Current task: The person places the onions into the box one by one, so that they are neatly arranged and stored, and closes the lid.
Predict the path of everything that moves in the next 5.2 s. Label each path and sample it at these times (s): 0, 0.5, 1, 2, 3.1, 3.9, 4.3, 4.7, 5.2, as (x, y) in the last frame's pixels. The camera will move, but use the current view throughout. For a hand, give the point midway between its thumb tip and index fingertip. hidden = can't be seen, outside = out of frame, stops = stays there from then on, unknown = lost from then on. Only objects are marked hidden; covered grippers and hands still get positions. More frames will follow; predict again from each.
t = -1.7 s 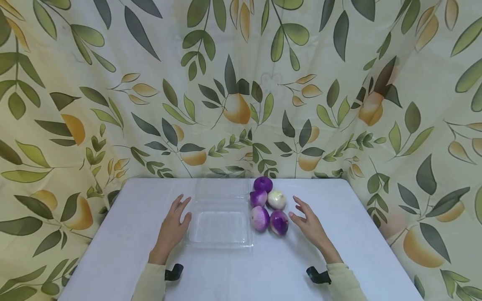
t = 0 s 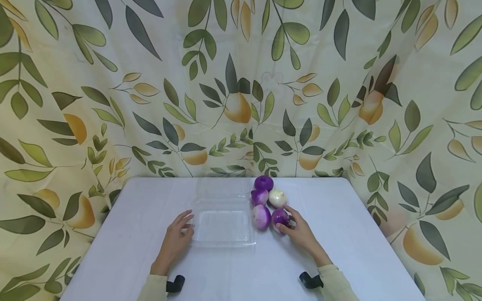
dark purple onion: (281, 221) (281, 221) (285, 219) (294, 210) (288, 206) (273, 209) (265, 211) (257, 215) (247, 219)
right hand: (289, 214) (288, 215) (293, 214) (302, 206) (297, 203) (282, 205) (275, 208) (267, 211) (257, 215)

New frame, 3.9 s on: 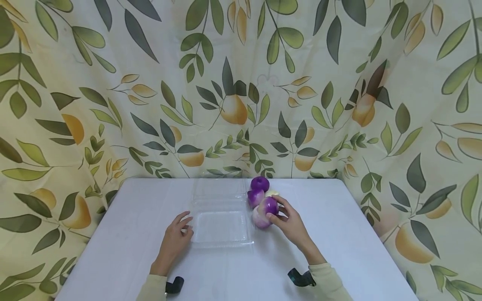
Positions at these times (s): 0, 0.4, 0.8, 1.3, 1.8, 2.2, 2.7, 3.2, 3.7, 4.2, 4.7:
dark purple onion: (268, 208) (261, 211) (253, 214) (243, 219) (233, 220) (228, 221) (220, 221) (216, 221) (212, 219) (210, 217) (208, 217)
right hand: (278, 205) (270, 207) (263, 210) (252, 215) (243, 216) (237, 217) (230, 216) (223, 216) (218, 214) stops

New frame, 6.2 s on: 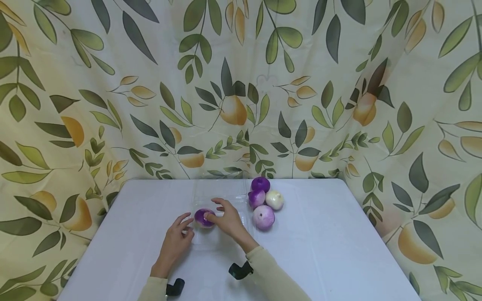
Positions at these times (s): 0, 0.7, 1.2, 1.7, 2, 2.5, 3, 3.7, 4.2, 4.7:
right hand: (217, 207) (218, 200) (231, 201) (247, 204) (255, 204) (266, 204) (274, 205) (279, 208) (277, 211) (274, 211)

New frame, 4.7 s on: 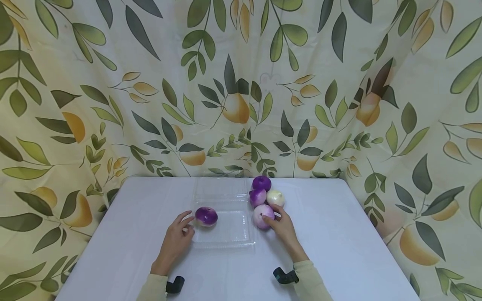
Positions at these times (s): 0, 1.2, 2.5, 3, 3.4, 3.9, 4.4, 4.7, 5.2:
large pale purple onion: (264, 217) (272, 212) (263, 212) (254, 216) (248, 220) (243, 223) (233, 226) (229, 225) (220, 226)
right hand: (276, 210) (283, 207) (274, 206) (265, 211) (258, 215) (254, 217) (244, 221) (240, 220) (230, 220)

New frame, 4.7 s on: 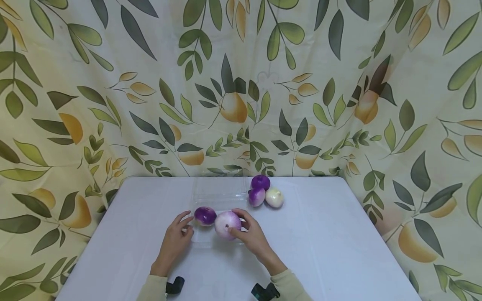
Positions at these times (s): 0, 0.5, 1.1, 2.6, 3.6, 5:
large pale purple onion: (227, 225) (218, 225) (212, 227) (207, 231) stops
right hand: (238, 219) (229, 220) (221, 221) (218, 225) (218, 226) (221, 223)

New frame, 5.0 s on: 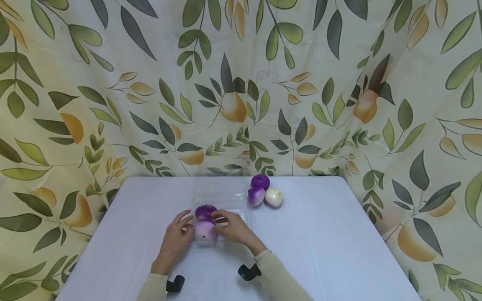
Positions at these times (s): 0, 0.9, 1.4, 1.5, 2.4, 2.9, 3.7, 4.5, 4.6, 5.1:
right hand: (221, 222) (228, 209) (236, 207) (239, 207) (262, 205) (274, 201) (289, 197) (291, 195) (290, 194) (285, 193)

